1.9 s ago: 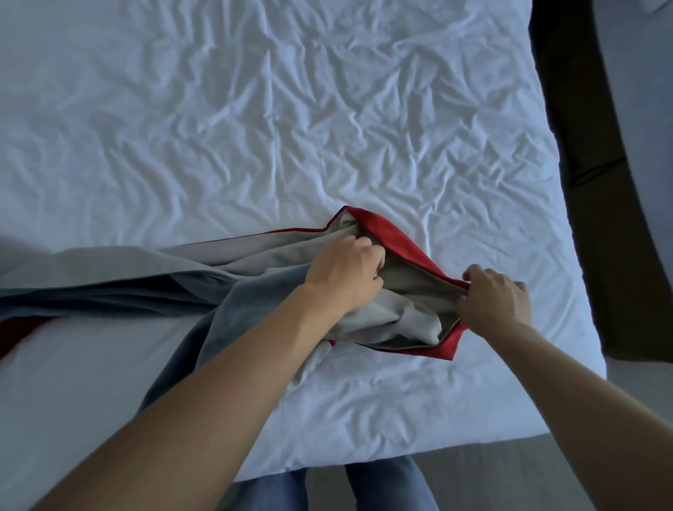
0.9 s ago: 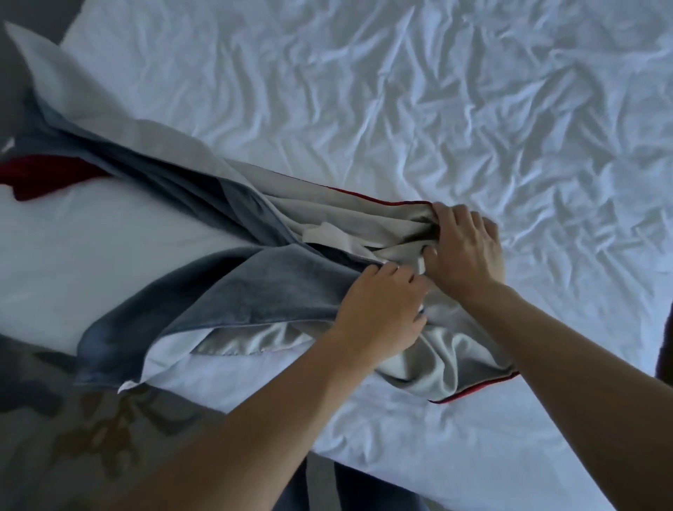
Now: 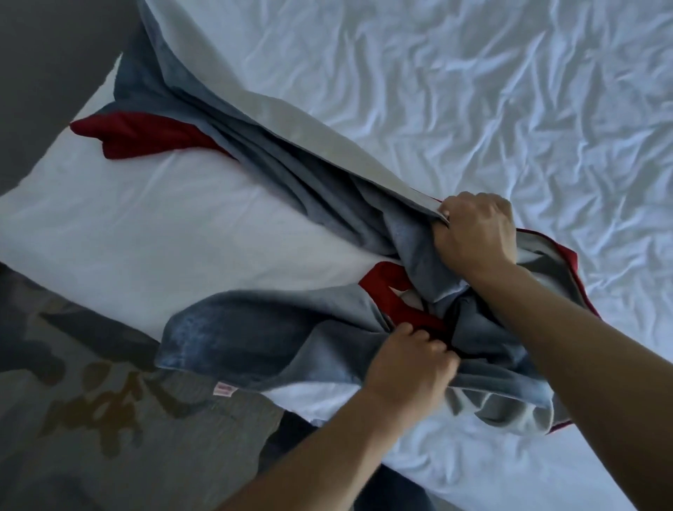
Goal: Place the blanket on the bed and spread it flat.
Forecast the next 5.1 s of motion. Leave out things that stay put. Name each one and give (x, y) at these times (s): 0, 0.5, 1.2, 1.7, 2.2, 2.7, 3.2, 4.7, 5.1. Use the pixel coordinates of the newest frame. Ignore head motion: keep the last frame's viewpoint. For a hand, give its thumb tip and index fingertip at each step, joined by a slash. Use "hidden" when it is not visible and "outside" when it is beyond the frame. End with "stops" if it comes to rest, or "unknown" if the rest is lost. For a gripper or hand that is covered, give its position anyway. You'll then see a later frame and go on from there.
gray-blue blanket with red trim: (368, 227) (371, 200) (412, 210) (448, 240) (519, 243) (508, 218) (500, 216) (541, 240) (518, 238)
left hand: (435, 376)/(442, 374) (451, 255)/(444, 253) (505, 260)/(492, 257) (541, 278)/(569, 258) (640, 238)/(639, 246) (630, 236)/(622, 239) (611, 218)/(608, 224) (602, 297)/(613, 270) (606, 363)/(614, 347)
right hand: (448, 217)/(447, 215) (471, 253)/(485, 239) (519, 331)/(535, 324) (616, 326)/(616, 329) (626, 302)/(638, 323) (648, 296)/(652, 298) (651, 296)/(664, 308) outside (626, 378)/(625, 411)

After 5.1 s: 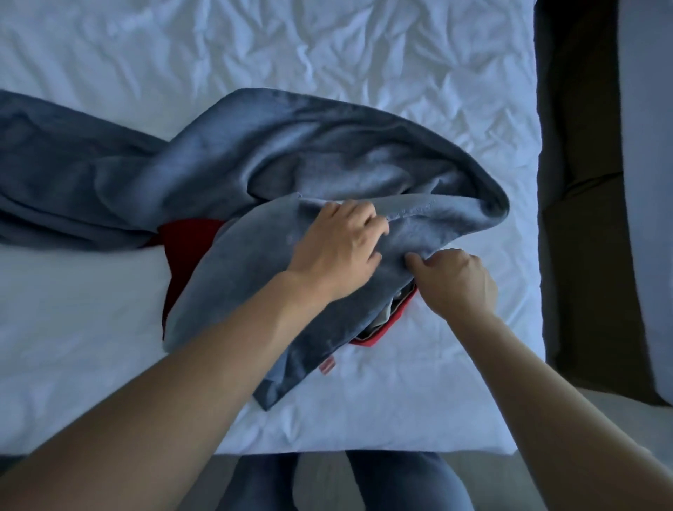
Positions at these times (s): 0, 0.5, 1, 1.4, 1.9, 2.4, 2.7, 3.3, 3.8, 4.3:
gray-blue blanket with red trim: (237, 169) (268, 173) (277, 181) (276, 177) (312, 172) (342, 161) (329, 147) (329, 147) (326, 146) (373, 148)
left hand: (376, 249)/(379, 231) (422, 251)/(414, 247) (427, 257)/(425, 252) (452, 232)/(453, 233) (500, 215)/(496, 210) (524, 168)/(520, 177) (518, 205)/(511, 192) (509, 196)/(516, 193) (489, 199)/(498, 196) (531, 203)/(541, 204)
right hand: (415, 253)/(431, 283) (416, 245)/(438, 276) (453, 229)/(477, 250) (486, 204)/(507, 224) (522, 181)/(526, 190) (522, 204)/(525, 213) (548, 164)/(554, 170) (564, 162)/(567, 169) (570, 150)/(565, 153) (576, 169)/(568, 170)

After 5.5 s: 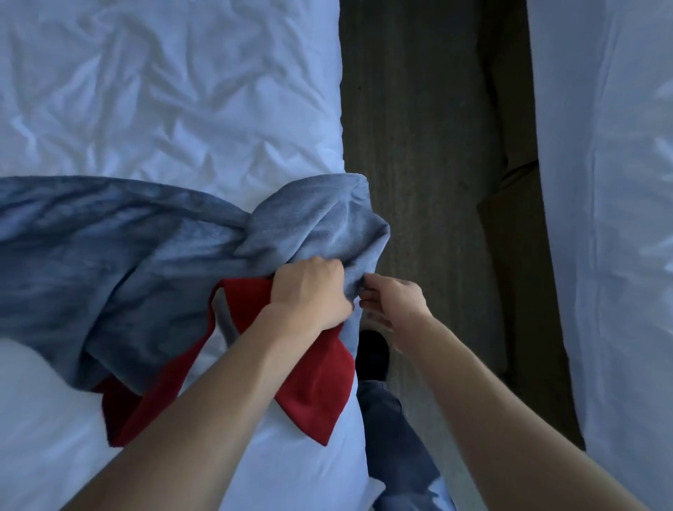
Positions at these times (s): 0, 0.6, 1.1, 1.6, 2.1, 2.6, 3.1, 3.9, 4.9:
gray-blue blanket with red trim: (137, 269) (97, 289) (108, 293) (24, 306) outside outside outside outside outside
left hand: (353, 287)/(332, 277) (313, 344)/(318, 325) (324, 411)/(330, 394) (224, 428)/(231, 408) (69, 410)/(78, 393) (38, 401)/(39, 385) outside outside outside
right hand: (362, 279)/(358, 290) (348, 345)/(352, 341) (385, 416)/(386, 414) (237, 442)/(232, 436) (168, 428)/(169, 406) (84, 406)/(86, 384) outside outside outside

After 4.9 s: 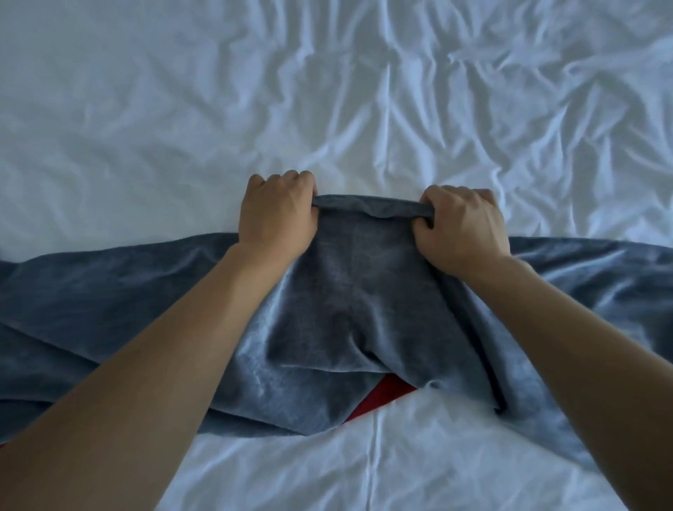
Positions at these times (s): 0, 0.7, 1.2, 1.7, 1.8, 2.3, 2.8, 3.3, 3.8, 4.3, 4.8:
gray-blue blanket with red trim: (347, 311) (347, 301) (259, 322) (189, 334) (177, 333) (118, 323) (121, 307) (107, 285) (138, 269) (324, 274) (375, 245)
left hand: (308, 195)/(305, 194) (312, 194)/(295, 181) (110, 233)/(104, 221) (77, 244)/(74, 245) (59, 238)/(61, 241) outside outside/(7, 196) outside/(6, 157) (21, 150)/(30, 147) (304, 197)/(306, 192) (360, 138)/(366, 136)
right hand: (429, 215)/(430, 215) (408, 200)/(408, 174) (200, 219)/(207, 207) (121, 233)/(124, 227) (108, 231)/(114, 229) (46, 204)/(58, 209) (31, 191)/(42, 194) (36, 150)/(36, 161) (63, 142)/(69, 139) (371, 218)/(381, 208) (448, 151)/(447, 153)

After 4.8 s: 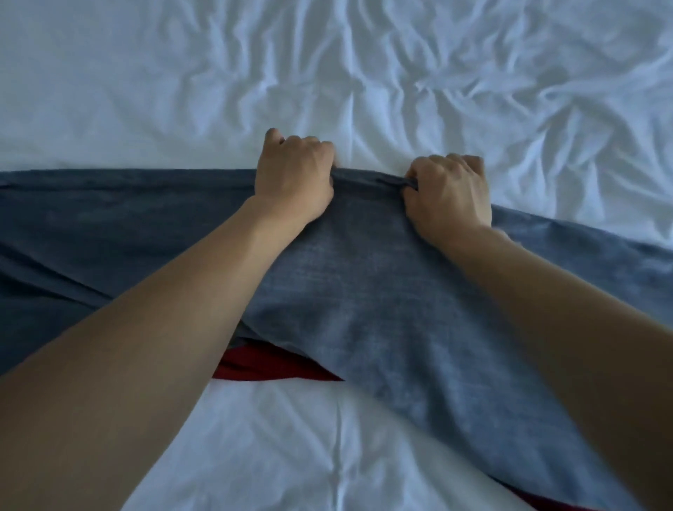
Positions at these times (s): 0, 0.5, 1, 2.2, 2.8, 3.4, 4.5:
gray-blue blanket with red trim: (342, 279) (318, 299) (226, 296) (154, 437) (117, 364) (122, 342) (177, 457)
left hand: (322, 166)/(330, 164) (287, 241)/(283, 224) (226, 382)/(218, 366) outside (68, 401)/(81, 390) (98, 422)/(99, 406) outside
right hand: (417, 179)/(418, 180) (364, 282)/(360, 261) (273, 371)/(278, 363) outside (153, 434)/(160, 433) (159, 410)/(177, 400) outside

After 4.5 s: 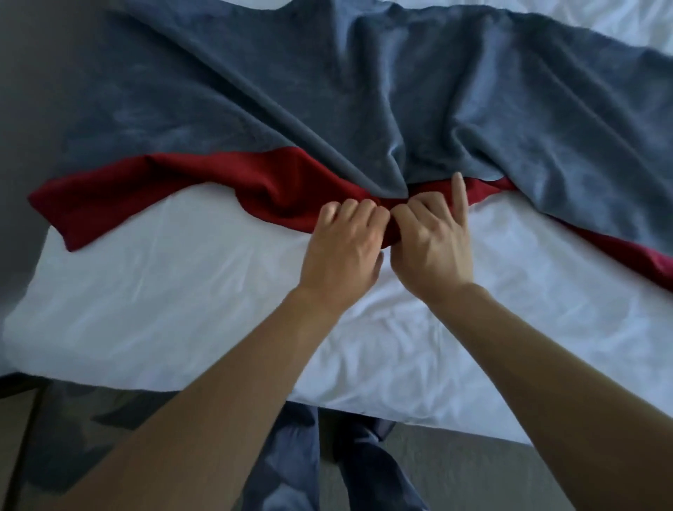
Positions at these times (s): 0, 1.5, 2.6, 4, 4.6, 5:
gray-blue blanket with red trim: (379, 121) (487, 114) (533, 122) (576, 143) (579, 152) (615, 158)
left hand: (374, 246)/(375, 229) (458, 203)/(472, 194) (529, 235)/(537, 235) (579, 232)/(581, 231) (614, 262)/(612, 266) (635, 293)/(642, 284)
right hand: (416, 222)/(408, 232) (565, 195)/(552, 177) outside/(658, 200) outside outside outside

